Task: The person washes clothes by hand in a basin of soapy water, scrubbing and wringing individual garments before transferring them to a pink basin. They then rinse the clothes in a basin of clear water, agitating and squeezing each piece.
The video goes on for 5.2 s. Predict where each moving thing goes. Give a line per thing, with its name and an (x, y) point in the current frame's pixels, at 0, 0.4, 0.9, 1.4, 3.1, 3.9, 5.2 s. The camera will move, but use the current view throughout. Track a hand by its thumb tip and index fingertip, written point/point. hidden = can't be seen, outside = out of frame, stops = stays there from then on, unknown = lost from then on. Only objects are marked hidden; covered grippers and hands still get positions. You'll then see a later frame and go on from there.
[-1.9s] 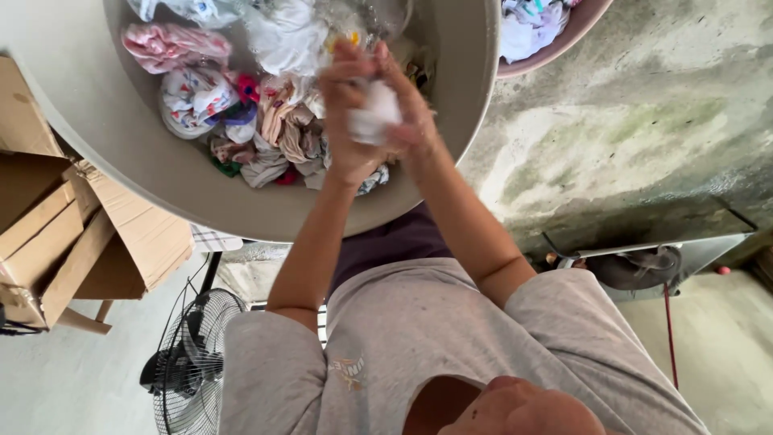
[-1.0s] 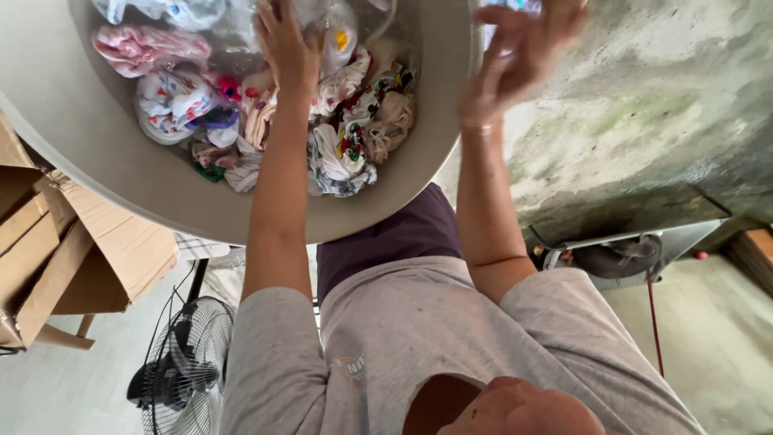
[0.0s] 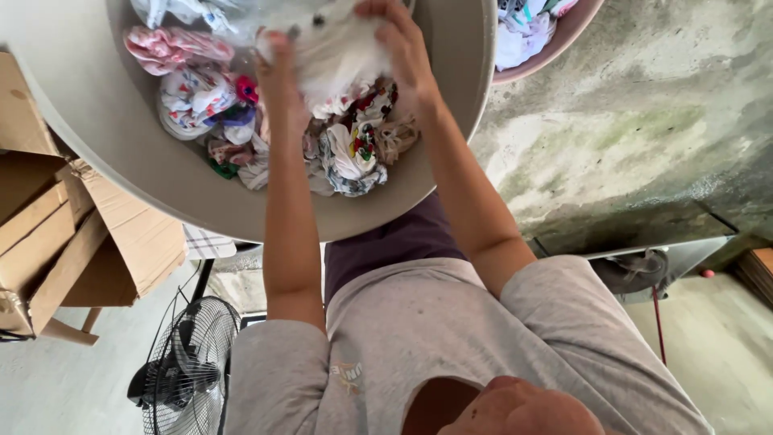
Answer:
white garment with dark spots: (329, 51) (322, 97) (300, 151) (504, 38) hidden hidden hidden
white garment with yellow patches: (372, 23) (372, 23) (372, 23) (369, 17) (465, 11) hidden hidden
pale blue printed garment: (187, 12) (187, 12) (187, 12) (187, 12) hidden (273, 104) (462, 39)
left hand: (275, 46)/(280, 29) (292, 93)/(288, 83) (320, 54)/(348, 46) (341, 44)/(347, 23) unknown
right hand: (368, 41)/(358, 25) (347, 38)/(315, 46) (257, 168)/(234, 142) (429, 76)/(423, 65) (479, 43)/(458, 27) (300, 127)/(282, 103) (429, 92)/(426, 93)

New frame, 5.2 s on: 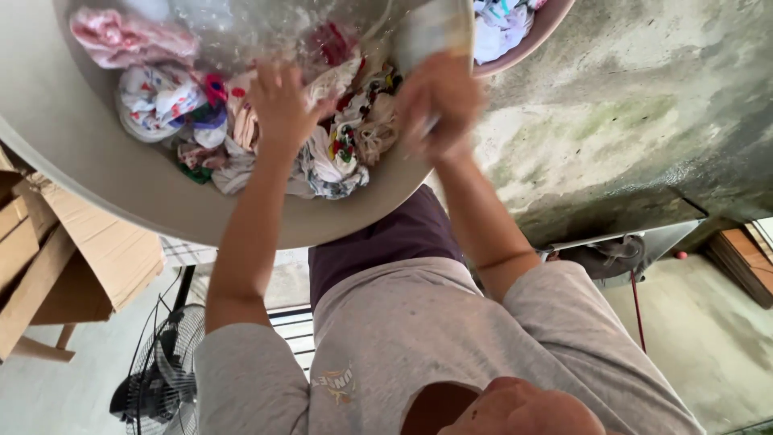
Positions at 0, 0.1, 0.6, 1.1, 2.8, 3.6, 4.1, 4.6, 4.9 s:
pale blue printed garment: (429, 39) (555, 24) hidden hidden hidden hidden hidden hidden hidden
white floral garment with red trim: (335, 80) (341, 80) (328, 65) (282, 24) (531, 25) (494, 29) stops
black clothes hanger: hidden hidden hidden hidden hidden hidden (561, 69) (531, 99) (515, 83)
left hand: (333, 96)/(317, 73) (335, 109)/(313, 99) (314, 93)/(304, 71) (296, 47)/outside (568, 90)/(548, 65) (539, 94)/(526, 83) (541, 97)/(534, 85) (547, 100)/(542, 87) (577, 101)/(577, 84)
right hand: (404, 94)/(401, 94) (446, 27)/(443, 39) (346, 42)/(331, 31) (298, 55)/(298, 39) (546, 42)/(532, 49) unknown

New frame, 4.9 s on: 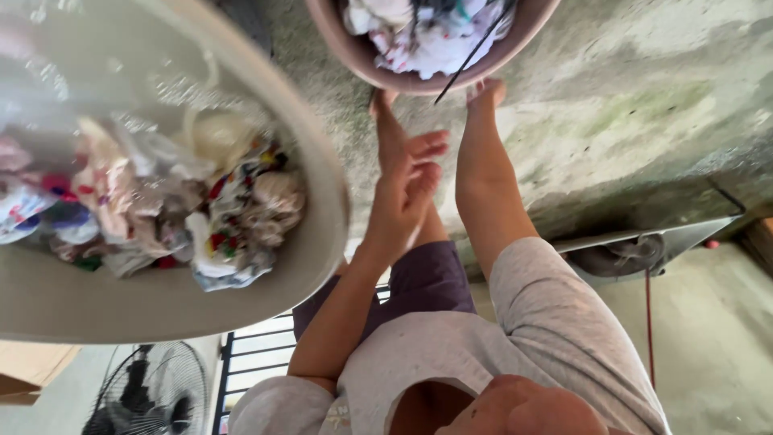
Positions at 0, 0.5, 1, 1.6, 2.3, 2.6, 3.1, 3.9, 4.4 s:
black clothes hanger: (473, 54) outside (410, 7) (357, 38) hidden hidden hidden hidden hidden
cream garment: (221, 135) (221, 135) (221, 135) (221, 135) (221, 135) (201, 90) (172, 172) (78, 233) (199, 149)
multicolored cartoon print garment: (230, 217) (230, 217) (230, 217) (230, 217) (208, 204) outside outside outside outside
left hand: (436, 166)/(438, 137) (253, 183)/(250, 157) (188, 179)/(182, 165) (217, 167)/(220, 159) (275, 201)/(265, 194) (182, 196)/(148, 208) (152, 151)/(172, 115) (121, 149)/(141, 147) (126, 84)/(126, 81)
right hand: (500, 73)/(497, 70) (453, 24)/(469, 23) outside (380, 88)/(379, 60) (257, 30)/(265, 23) (235, 88)/(233, 52) (241, 125)/(225, 106) (82, 252)/(84, 250) (250, 107)/(251, 99)

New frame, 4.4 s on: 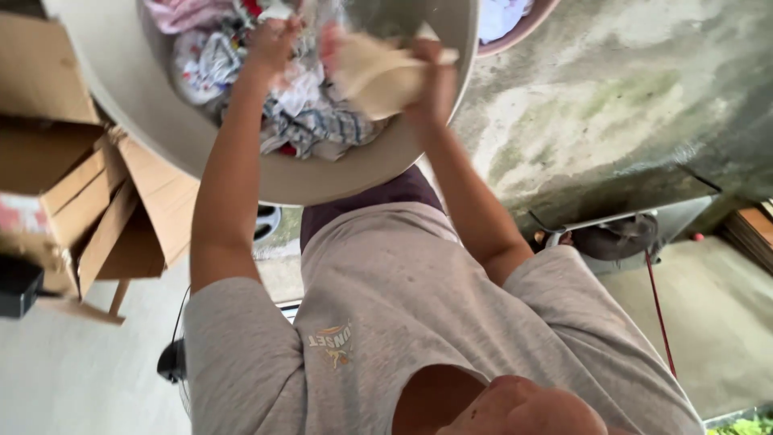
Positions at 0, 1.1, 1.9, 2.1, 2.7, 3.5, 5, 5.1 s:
multicolored cartoon print garment: (275, 27) (334, 45) (320, 76) outside hidden hidden hidden hidden
bluish white garment: hidden hidden hidden hidden (325, 29) (401, 4) hidden hidden
pink garment: (191, 12) (191, 12) (191, 12) (191, 12) (191, 12) (183, 6) (303, 97) (323, 65)
left hand: (293, 24)/(284, 26) (353, 41)/(345, 36) (356, 21)/(361, 30) outside (313, 19)/(320, 22) outside (327, 80)/(337, 82) (331, 27)/(342, 40)
right hand: (420, 53)/(414, 51) (378, 27)/(344, 42) (315, 89)/(314, 95) (432, 24)/(423, 24) (337, 4)/(327, 2) outside (261, 177)/(274, 153) (276, 128)/(292, 126)

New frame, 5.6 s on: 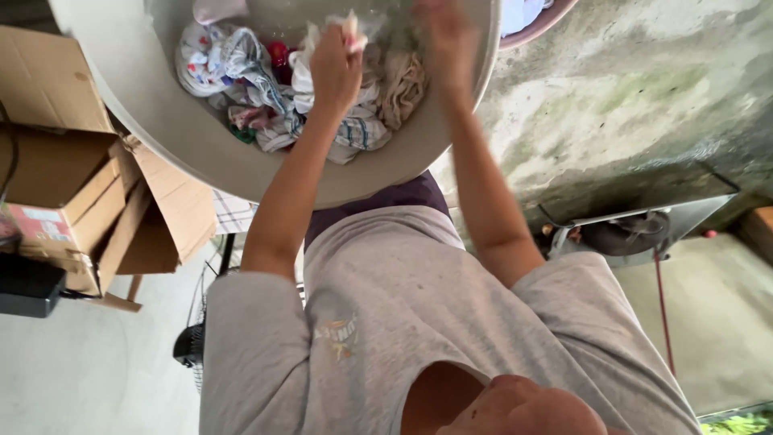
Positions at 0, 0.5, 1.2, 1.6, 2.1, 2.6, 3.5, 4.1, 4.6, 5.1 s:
peach garment with red dots: (350, 34) (335, 72) (311, 113) (389, 63) hidden hidden hidden hidden hidden hidden
plain white garment: (304, 79) (304, 79) (304, 79) (334, 61) (388, 71) (409, 77) (719, 45) hidden hidden hidden
white garment with pink print: hidden hidden hidden hidden hidden hidden hidden (367, 82) (356, 93) (337, 110)
left hand: (360, 46)/(348, 42) (289, 47)/(337, 41) (322, 79)/(346, 85) (345, 51)/(331, 53) (353, 101)/(333, 77) (365, 103)/(346, 87) unknown
right hand: (430, 11)/(421, 4) (353, 64)/(339, 60) (278, 163)/(288, 136) (450, 57)/(420, 69) (361, 55)/(342, 59) (372, 59)/(335, 68) (431, 67)/(424, 65) (377, 59)/(353, 70) (394, 82)/(376, 78) (331, 84)/(327, 75)

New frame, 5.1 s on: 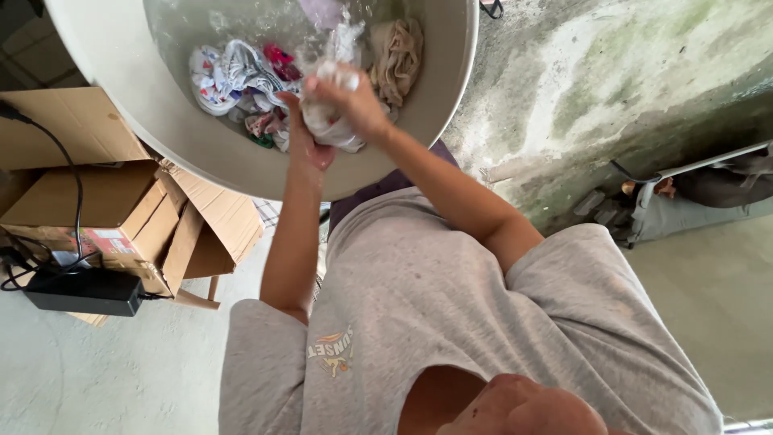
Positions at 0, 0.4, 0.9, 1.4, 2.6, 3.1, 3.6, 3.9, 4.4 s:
white garment with pink print: (332, 106) (292, 136) (357, 78) hidden hidden hidden hidden hidden hidden
beige garment: (395, 58) (395, 58) (395, 58) (327, 38) (320, 61) (321, 79) hidden hidden hidden
pale yellow garment: hidden hidden hidden hidden (384, 36) (384, 36) (397, 40) (361, 40) (358, 41)
left hand: (286, 95)/(319, 85) (286, 105)/(319, 84) (383, 37)/(379, 64) (276, 26)/(257, 14) (295, 69)/(268, 52) (336, 44)/(337, 57) (406, 51)/(385, 30) (331, 45)/(333, 38) (347, 80)/(304, 43)
right hand: (314, 84)/(313, 74) (266, 154)/(245, 132) (330, 102)/(327, 96) (459, 8)/outside (305, 33)/(319, 40) (269, 140)/(281, 134) outside (359, 45)/(355, 45) (335, 62)/(344, 66)

